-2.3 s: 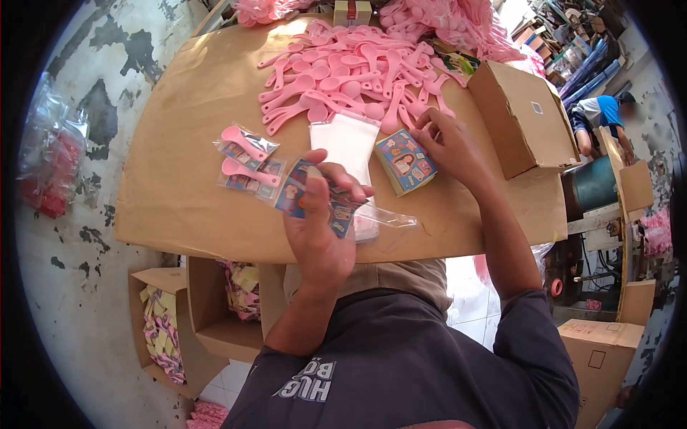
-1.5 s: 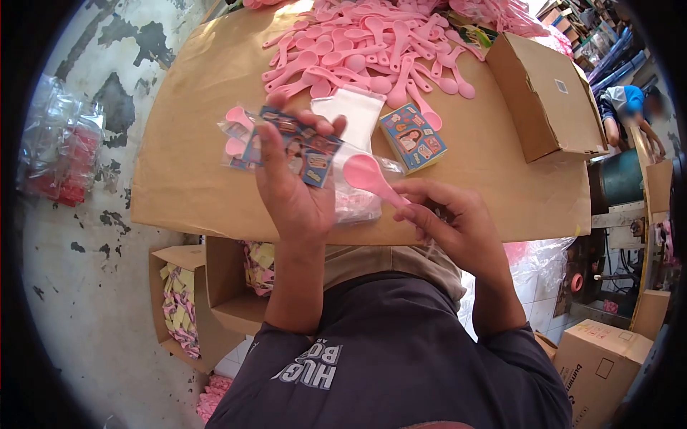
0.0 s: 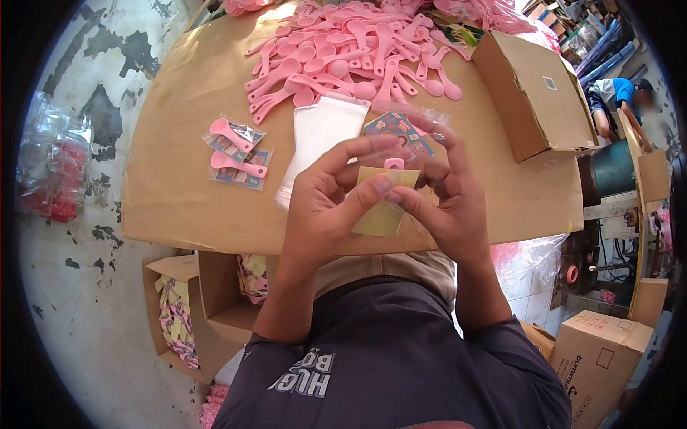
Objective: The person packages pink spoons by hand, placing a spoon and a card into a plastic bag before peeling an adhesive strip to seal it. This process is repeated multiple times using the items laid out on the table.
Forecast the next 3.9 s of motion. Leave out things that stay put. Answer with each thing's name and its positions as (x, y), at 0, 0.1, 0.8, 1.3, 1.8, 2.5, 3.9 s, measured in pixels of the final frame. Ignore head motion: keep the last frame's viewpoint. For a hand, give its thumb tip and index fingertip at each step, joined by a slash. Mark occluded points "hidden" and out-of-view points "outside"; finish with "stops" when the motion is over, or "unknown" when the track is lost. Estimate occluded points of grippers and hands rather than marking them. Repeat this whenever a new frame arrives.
clear plastic bag: (386, 193) (383, 192) (390, 207) (390, 211) (397, 220) (382, 193) (373, 181)
blue picture card with yellow back: (384, 199) (381, 197) (387, 216) (383, 215) (390, 222) (379, 195) (373, 182)
pink plastic spoon: (393, 167) (388, 170) (402, 199) (396, 189) (406, 203) (382, 170) (370, 145)
thin clear adhesive backing strip: hidden hidden (416, 146) hidden hidden hidden (435, 181)
left hand: (383, 173)/(386, 136) (382, 169)/(384, 137) (396, 201)/(394, 141) (394, 193)/(390, 139) (399, 205)/(398, 151) (370, 173)/(376, 150) (370, 181)/(369, 147)
right hand: (393, 188)/(420, 118) (392, 187)/(417, 123) (429, 144)/(430, 128) (462, 148)/(471, 126) (468, 133)/(483, 121) (410, 171)/(405, 159) (446, 169)/(451, 147)

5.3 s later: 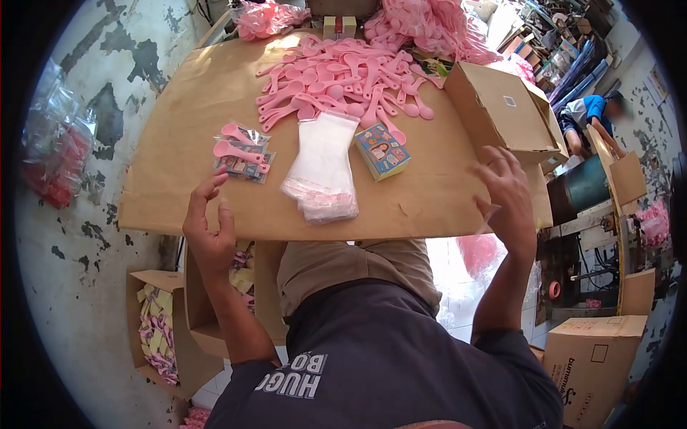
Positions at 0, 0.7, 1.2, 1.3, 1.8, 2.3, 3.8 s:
clear plastic bag: hidden (328, 162) (328, 162) (329, 161) (275, 162) (298, 150) (360, 153)
blue picture card with yellow back: (381, 148) (381, 148) (388, 142) (389, 141) (418, 124) (363, 158) (354, 148)
left hand: (218, 202)/(223, 175) (319, 153)/(299, 147) (305, 150)/(296, 154) (300, 151)/(293, 152) (275, 138)/(277, 131) (314, 125)/(321, 116) (343, 115)/(351, 87)
right hand: (476, 172)/(481, 155) (392, 149)/(410, 147) (398, 141)/(411, 140) (400, 140)/(413, 139) (422, 128)/(422, 135) (379, 160)/(373, 160) (370, 152)/(382, 156)

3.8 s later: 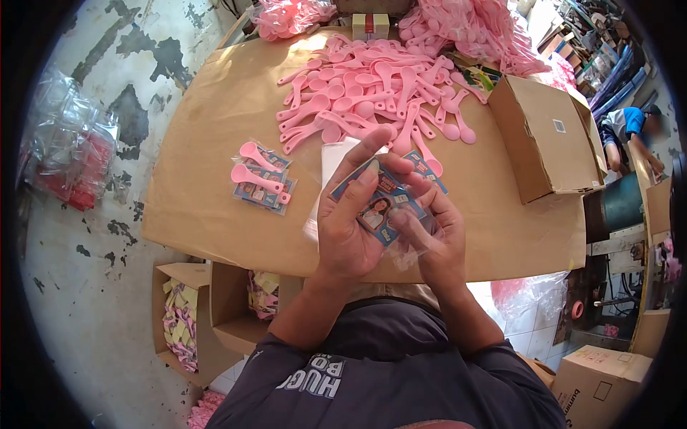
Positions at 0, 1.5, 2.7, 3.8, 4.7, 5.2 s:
clear plastic bag: (384, 209) (280, 197) (343, 197) (404, 238) (404, 229) (411, 233)
blue picture card with yellow back: (378, 202) (273, 188) (329, 186) (396, 218) (401, 237) (408, 238)
pink plastic spoon: hidden hidden (363, 217) (395, 215) (412, 214) (421, 213)
thin clear adhesive backing strip: hidden hidden hidden hidden (427, 175) (489, 172)
left hand: (364, 172)/(377, 127) (250, 172)/(273, 147) (291, 178)/(335, 144) (370, 175)/(404, 163) (409, 221)/(411, 168) (415, 221)/(413, 181)
right hand: (396, 207)/(410, 210) (473, 128)/(474, 120) (399, 242)/(392, 218) (409, 237)/(408, 223) (433, 180)/(438, 161) (500, 162)/(504, 154)

